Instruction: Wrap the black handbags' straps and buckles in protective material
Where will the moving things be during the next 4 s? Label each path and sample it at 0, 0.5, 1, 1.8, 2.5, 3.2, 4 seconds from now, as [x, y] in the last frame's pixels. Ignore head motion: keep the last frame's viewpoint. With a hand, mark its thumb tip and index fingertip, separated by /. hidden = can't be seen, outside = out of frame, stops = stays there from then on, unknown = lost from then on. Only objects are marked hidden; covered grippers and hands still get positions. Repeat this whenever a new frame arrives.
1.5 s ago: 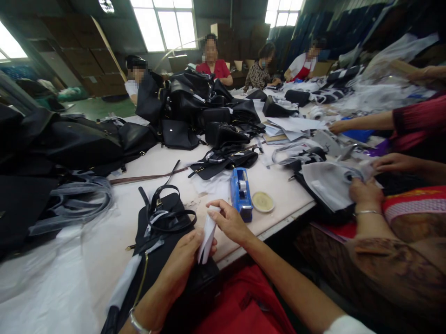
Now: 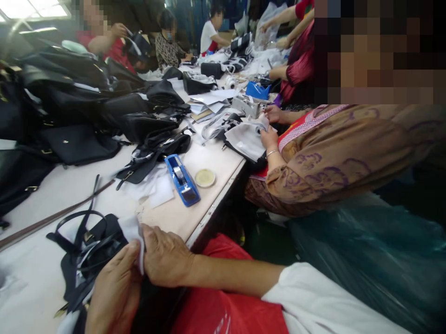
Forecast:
black handbag with straps: [94, 269] [79, 298] [69, 301] [57, 323] [62, 323] [69, 325] [78, 312]
white protective wrapping sheet: [134, 238] [136, 239] [139, 237] [140, 235] [144, 234] [150, 251] [130, 257]
left hand: [144, 241]/[145, 240] [135, 239]/[144, 239] [131, 239]/[145, 238] [133, 236]/[146, 243] [129, 236]/[147, 240] [134, 251]/[145, 246] [13, 320]/[32, 290]
right hand: [140, 252]/[140, 225] [190, 186]/[187, 186] [180, 183]/[184, 188] [148, 229]/[146, 233] [141, 235]/[134, 211] [158, 230]/[137, 229] [52, 295]/[43, 304]

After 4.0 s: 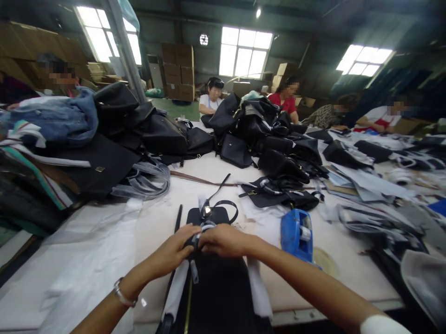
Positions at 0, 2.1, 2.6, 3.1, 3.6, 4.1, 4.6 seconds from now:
black handbag with straps: [215, 283] [213, 231] [207, 252] [219, 285] [214, 289] stops
clear plastic strap sleeve: hidden hidden hidden hidden [116, 280] [105, 274] [118, 264]
right hand: [208, 248]/[200, 247] [217, 183]/[212, 178] [195, 219]/[190, 212] [181, 224]/[179, 225] [151, 262]/[145, 261] [111, 292]/[127, 272] [124, 274]/[133, 266]

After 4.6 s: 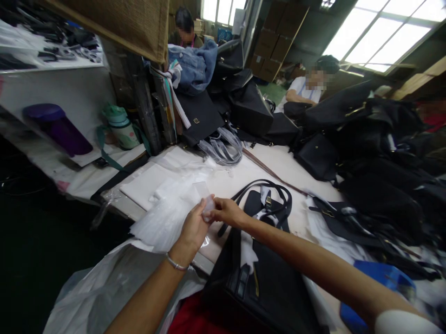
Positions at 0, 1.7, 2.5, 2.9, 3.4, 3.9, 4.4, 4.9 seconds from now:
black handbag with straps: [266, 274] [266, 274] [266, 274] [266, 274] [266, 274] [266, 274] [265, 258] [264, 253]
clear plastic strap sleeve: [206, 204] [194, 199] [199, 200] [198, 199] [209, 204] [207, 202] [198, 205] [199, 203]
left hand: [206, 199]/[213, 197] [203, 211]/[197, 214] [206, 207]/[204, 212] [168, 195]/[154, 179] [212, 206]/[212, 209] [212, 205]/[208, 210] [204, 202]/[203, 208] [204, 202]/[202, 208]
right hand: [208, 214]/[212, 211] [428, 286]/[413, 274] [207, 206]/[211, 212] [223, 207]/[224, 209] [219, 203]/[220, 205] [215, 200]/[219, 206] [225, 207]/[224, 205] [229, 195]/[228, 192]

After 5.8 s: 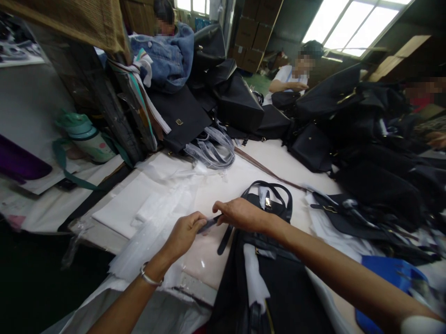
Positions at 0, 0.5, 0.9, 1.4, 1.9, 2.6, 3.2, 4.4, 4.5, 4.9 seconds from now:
black handbag with straps: [268, 281] [272, 284] [274, 281] [281, 284] [281, 287] [276, 288] [276, 288] [276, 288] [276, 288] [275, 282]
clear plastic strap sleeve: [205, 225] [213, 220] [203, 214] [225, 194] [218, 188] [211, 189] stops
clear plastic strap sleeve: hidden hidden hidden hidden hidden [202, 215] [208, 209] [210, 218] [211, 218] [199, 222]
left hand: [206, 219]/[210, 225] [214, 214]/[215, 220] [224, 209]/[223, 214] [257, 198]/[257, 200] [215, 197]/[219, 190] [201, 214]/[201, 216] [201, 216]/[200, 216] [212, 218]/[212, 221] [213, 220]/[210, 223] [205, 218]/[203, 225]
right hand: [219, 222]/[213, 213] [235, 214]/[236, 214] [248, 212]/[247, 211] [258, 213]/[252, 186] [246, 198]/[238, 192] [220, 220]/[217, 208] [222, 207]/[225, 213] [217, 213]/[223, 217] [217, 211]/[224, 218] [230, 228]/[227, 223]

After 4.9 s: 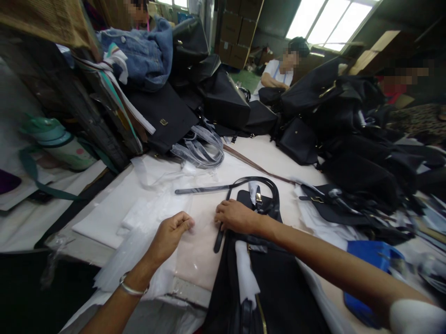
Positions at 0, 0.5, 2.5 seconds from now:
black handbag with straps: [265, 278] [260, 277] [267, 250]
clear plastic strap sleeve: [188, 225] [177, 226] [217, 185]
left hand: [193, 220]/[192, 228] [182, 220]/[181, 226] [217, 188]/[216, 191]
right hand: [221, 227]/[218, 223] [230, 208]/[231, 206] [220, 190]/[219, 185]

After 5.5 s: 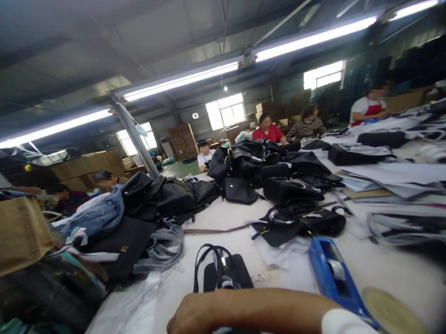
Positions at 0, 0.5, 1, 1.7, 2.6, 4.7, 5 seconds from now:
black handbag with straps: [226, 283] [228, 318] outside outside outside outside outside

